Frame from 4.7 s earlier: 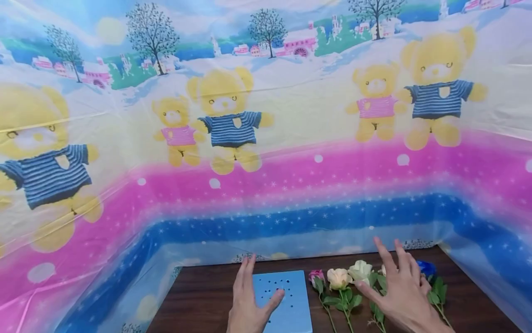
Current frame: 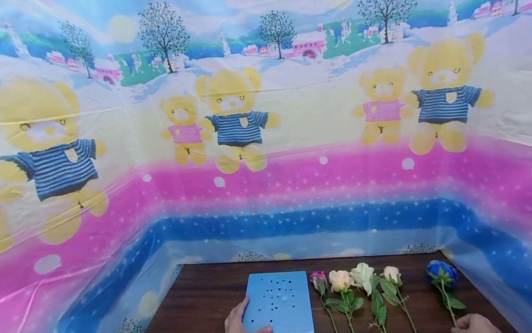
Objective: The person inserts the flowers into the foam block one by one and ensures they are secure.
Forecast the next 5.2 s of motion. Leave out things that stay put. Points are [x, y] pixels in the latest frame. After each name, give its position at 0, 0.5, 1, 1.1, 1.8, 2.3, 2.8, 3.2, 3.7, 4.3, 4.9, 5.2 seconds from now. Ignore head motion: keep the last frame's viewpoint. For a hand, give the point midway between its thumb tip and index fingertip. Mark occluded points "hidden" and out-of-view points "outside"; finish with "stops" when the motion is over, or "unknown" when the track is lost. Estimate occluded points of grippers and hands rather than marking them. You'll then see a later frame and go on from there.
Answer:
blue rose: hidden hidden [457, 236] [457, 229] [457, 216] [445, 208] [424, 203] [406, 202] [392, 200] [377, 198] [363, 197] [355, 196]

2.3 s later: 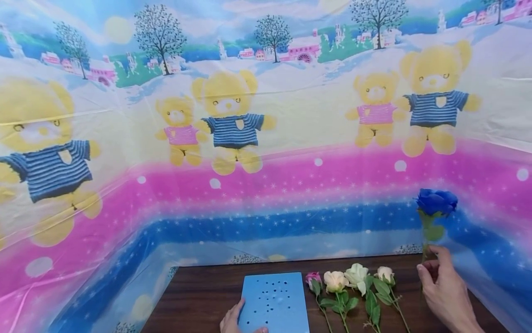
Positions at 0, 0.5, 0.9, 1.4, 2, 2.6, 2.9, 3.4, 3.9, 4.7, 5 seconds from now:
blue rose: [436, 208] [416, 204] [399, 203] [385, 201] [371, 199] [357, 198] [350, 197] [339, 197] [325, 196] [307, 194] [301, 194]
right hand: [411, 250] [393, 246] [379, 245] [368, 242] [354, 240] [341, 238] [334, 238] [324, 237] [313, 237] [295, 234] [289, 233]

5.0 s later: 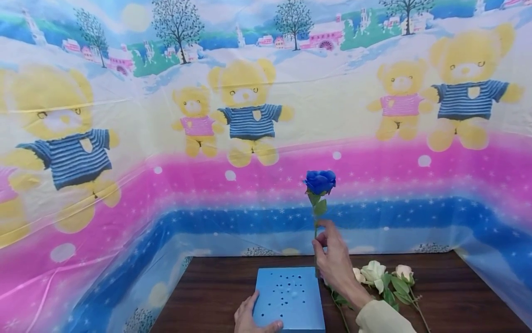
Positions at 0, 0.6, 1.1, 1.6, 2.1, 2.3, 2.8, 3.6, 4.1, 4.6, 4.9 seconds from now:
blue rose: [319, 189] [308, 192] [298, 193] [291, 196] [284, 197] [285, 197] [281, 200] [284, 200] [281, 203] [279, 206] [277, 203]
right hand: [306, 228] [294, 232] [287, 232] [281, 234] [275, 234] [274, 234] [270, 235] [269, 232] [268, 234] stops

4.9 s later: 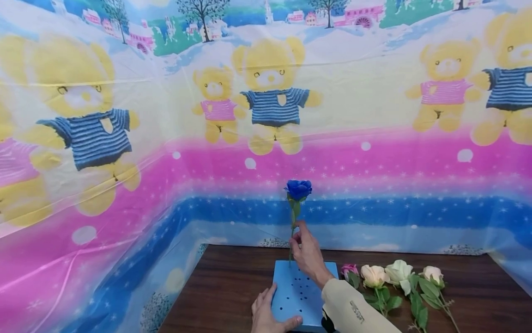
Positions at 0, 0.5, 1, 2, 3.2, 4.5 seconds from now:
blue rose: [298, 195] [293, 197] [289, 199] [299, 196] [315, 203] [327, 208]
right hand: [284, 230] [282, 230] [282, 234] [282, 236] [285, 242] [289, 239]

